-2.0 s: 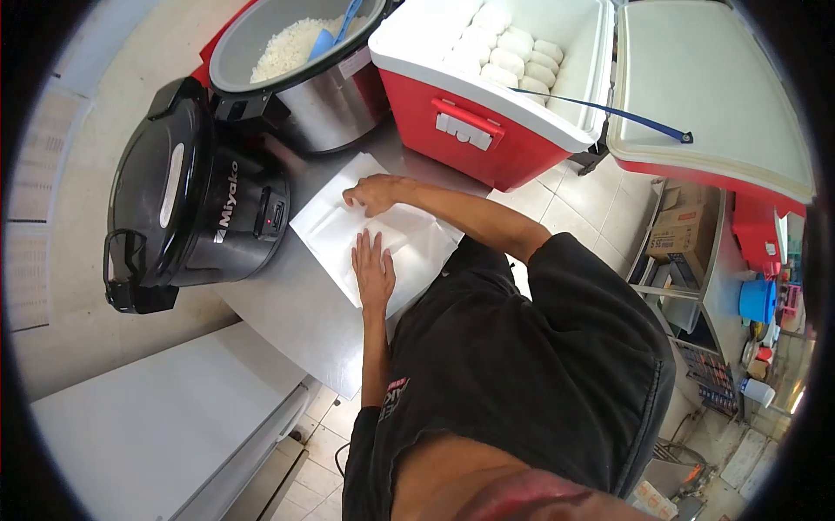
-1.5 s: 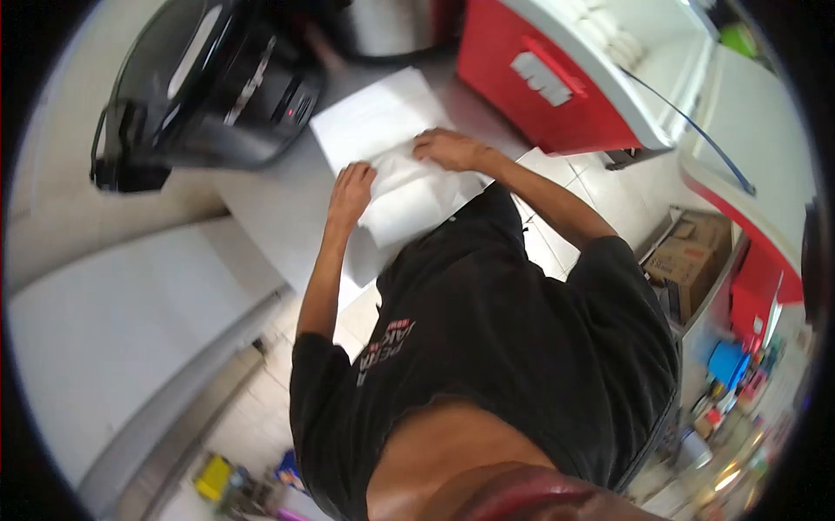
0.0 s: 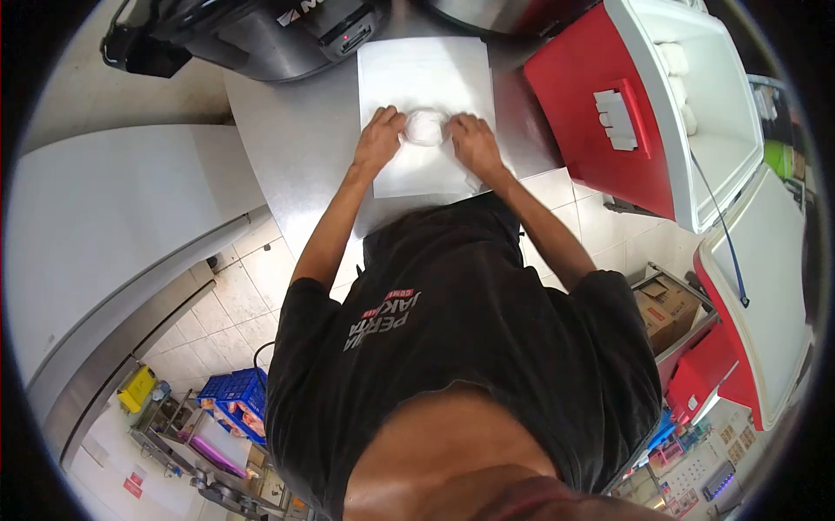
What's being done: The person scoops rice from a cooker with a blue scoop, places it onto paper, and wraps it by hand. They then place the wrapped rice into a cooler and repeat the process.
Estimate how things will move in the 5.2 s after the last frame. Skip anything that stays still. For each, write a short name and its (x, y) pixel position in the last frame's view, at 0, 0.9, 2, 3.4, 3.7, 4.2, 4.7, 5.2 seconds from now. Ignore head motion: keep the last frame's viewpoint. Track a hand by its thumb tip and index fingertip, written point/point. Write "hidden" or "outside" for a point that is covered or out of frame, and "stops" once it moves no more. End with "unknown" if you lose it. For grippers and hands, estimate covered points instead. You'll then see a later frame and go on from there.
white paper rice wrap: (424, 128) (459, 114) hidden (684, 57) hidden hidden hidden hidden
left hand: (399, 126)/(399, 123) (444, 123)/(440, 118) (481, 151)/(462, 108) (462, 79)/(458, 64) (476, 85)/(472, 60) (507, 30)/(446, 11) (511, 35)/(444, 17) unknown
right hand: (453, 134)/(449, 123) (445, 119)/(461, 109) (708, 63)/(708, 66) (712, 83)/(709, 89) outside outside outside outside

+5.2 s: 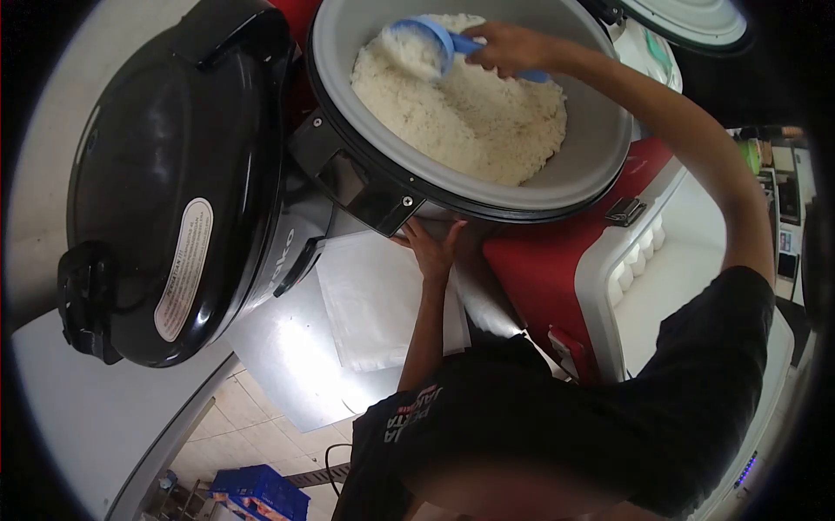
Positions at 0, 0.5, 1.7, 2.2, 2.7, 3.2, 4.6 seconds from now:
blue plastic rice scoop: (446, 47) (437, 134) (469, 124) outside (444, 174) (413, 291) hidden
right hand: (468, 63)/(458, 44) (468, 137)/(464, 122) (523, 140)/(497, 130) outside unknown

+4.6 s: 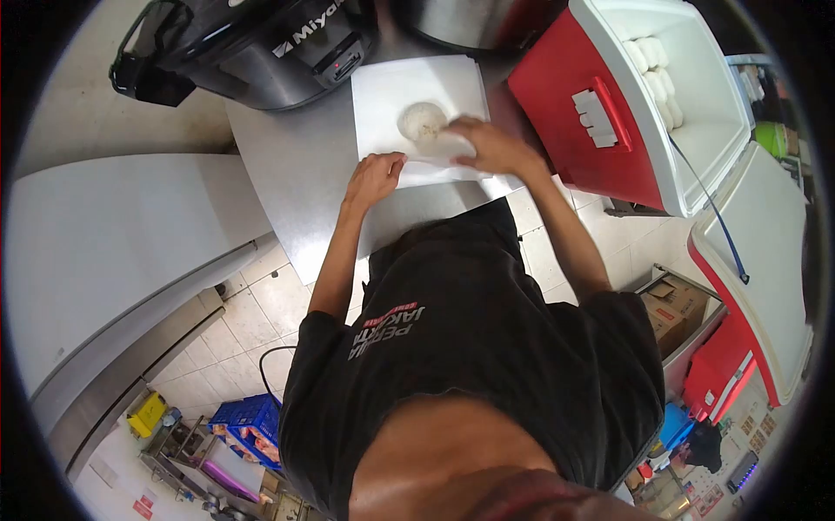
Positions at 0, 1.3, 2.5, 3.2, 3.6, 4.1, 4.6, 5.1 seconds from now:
white paper rice wrap: (420, 122) (428, 141) (427, 157) (416, 144) (423, 146) (422, 135) (436, 119) (420, 104)
left hand: (402, 157)/(403, 155) (392, 148)/(387, 140) (391, 172)/(401, 163) (401, 142)/(402, 126) (402, 148)/(404, 143) (410, 131)/(404, 124) (426, 133)/(424, 127) (425, 127)/(415, 117)
right hand: (458, 143)/(445, 121) (459, 125)/(460, 107) (460, 159)/(453, 154) (448, 143)/(440, 124) (456, 153)/(447, 140) (447, 163)/(448, 138) (430, 128)/(451, 110) (423, 127)/(434, 80)

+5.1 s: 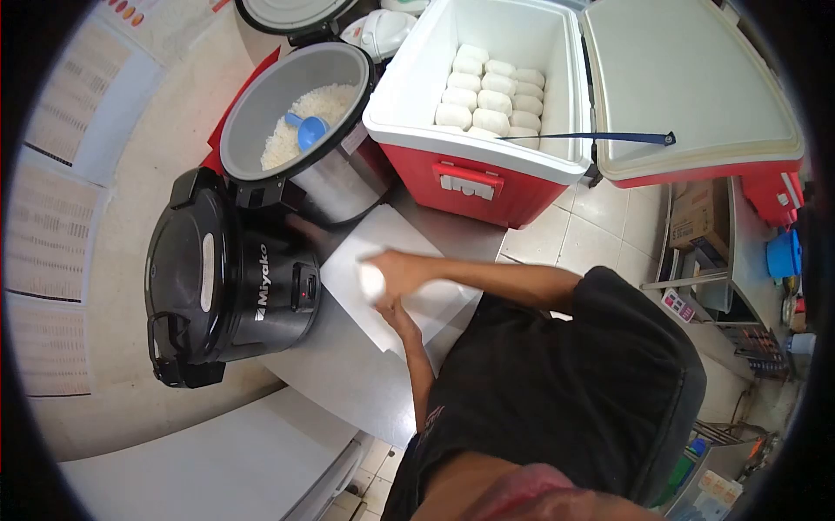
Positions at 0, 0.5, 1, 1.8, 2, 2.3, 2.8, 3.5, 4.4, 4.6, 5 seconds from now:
blue plastic rice scoop: (308, 130) (308, 130) (308, 130) (308, 130) (308, 130) (308, 130) (308, 134) (289, 113) (299, 160) (304, 155) (306, 135)
white paper rice wrap: (372, 280) (454, 133) (503, 52) (500, 60) (497, 61) hidden hidden hidden hidden hidden hidden
left hand: (391, 288)/(381, 286) (414, 289)/(402, 287) (410, 290)/(403, 286) (412, 287)/(398, 281) (420, 278)/(398, 265) (407, 268)/(383, 259) (290, 178)/(271, 181) (289, 182)/(275, 185) stops
right hand: (377, 303)/(359, 264) outside (498, 52)/(518, 49) (479, 53)/(504, 62) (472, 54)/(494, 58) (462, 52)/(480, 54) (304, 119)/(297, 128) (301, 109)/(285, 105) (305, 155)/(307, 154) (309, 151)/(312, 152) (307, 129)/(300, 124)

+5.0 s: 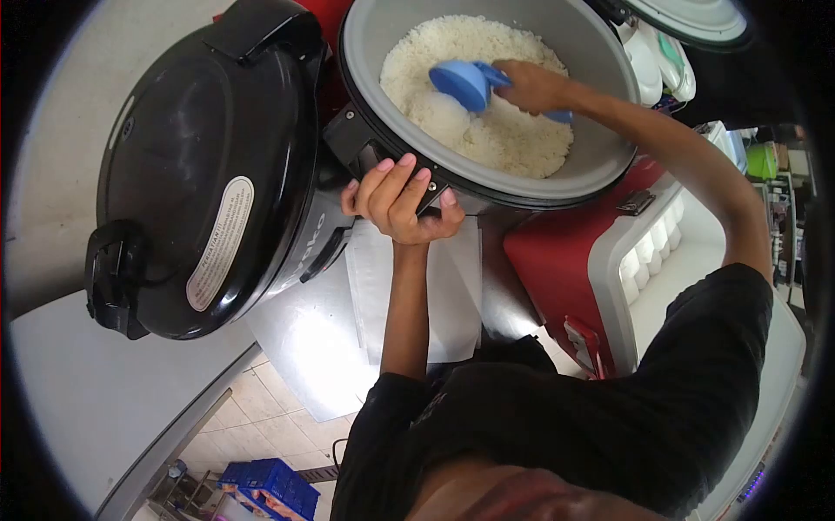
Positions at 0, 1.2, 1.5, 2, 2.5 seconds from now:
blue plastic rice scoop: (480, 83) (515, 31) outside (438, 328) (418, 288)
left hand: (447, 186)/(423, 173) (448, 183)/(425, 169) (458, 223)/(400, 187) (415, 355)/(411, 335) (402, 343)/(405, 337)
right hand: (489, 78)/(482, 60) (537, 39)/(529, 57) outside (454, 340)/(443, 349) (445, 307)/(442, 293)

